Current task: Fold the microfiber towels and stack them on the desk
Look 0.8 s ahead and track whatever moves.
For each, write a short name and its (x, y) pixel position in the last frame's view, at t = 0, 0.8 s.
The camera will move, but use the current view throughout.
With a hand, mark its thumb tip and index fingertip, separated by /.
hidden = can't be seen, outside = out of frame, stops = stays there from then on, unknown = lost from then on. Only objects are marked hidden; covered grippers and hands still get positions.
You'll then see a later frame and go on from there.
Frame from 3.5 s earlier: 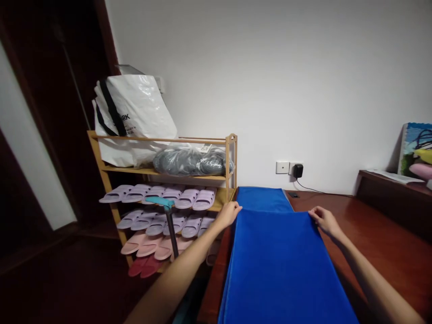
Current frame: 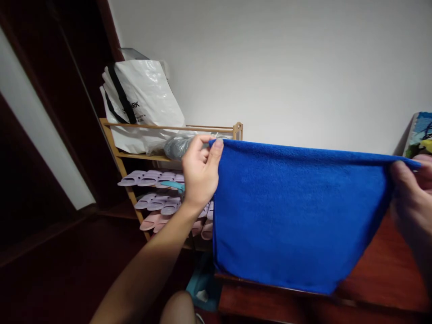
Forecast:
blue microfiber towel: (297, 214) (269, 224)
left hand: (225, 141)/(219, 147) (247, 181)/(244, 180)

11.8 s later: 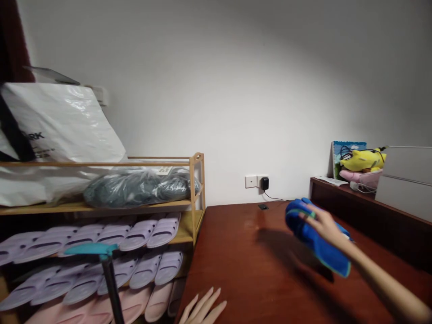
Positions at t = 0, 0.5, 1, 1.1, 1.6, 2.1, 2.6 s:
blue microfiber towel with green trim: (317, 236) (255, 284) (260, 278) (260, 281) (253, 299) (260, 300) (269, 284)
right hand: (301, 217)/(299, 209) (292, 274)/(284, 261) (323, 239)/(322, 229) (322, 238)/(325, 227) (270, 283)/(261, 274) (293, 271)/(294, 275) (289, 235)/(292, 235)

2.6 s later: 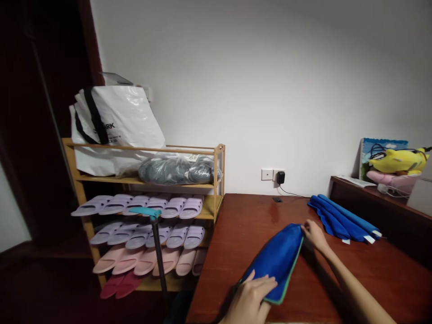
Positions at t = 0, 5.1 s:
blue microfiber towel with green trim: (277, 261) (283, 270)
left hand: (272, 299)/(278, 286) (213, 282)/(219, 281)

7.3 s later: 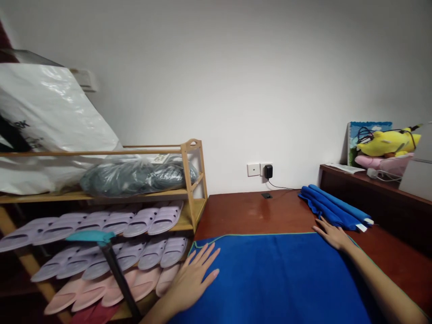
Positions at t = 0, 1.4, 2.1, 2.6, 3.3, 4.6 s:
blue microfiber towel with green trim: (273, 281) (270, 285) (278, 289) (273, 277) (273, 276) (279, 296)
left hand: (218, 272)/(221, 251) (218, 253)/(214, 242) (222, 248)/(216, 233) unknown
right hand: (315, 228)/(316, 220) (316, 239)/(314, 226) (317, 229)/(318, 221) (308, 222)/(309, 213) (312, 222)/(314, 213) unknown

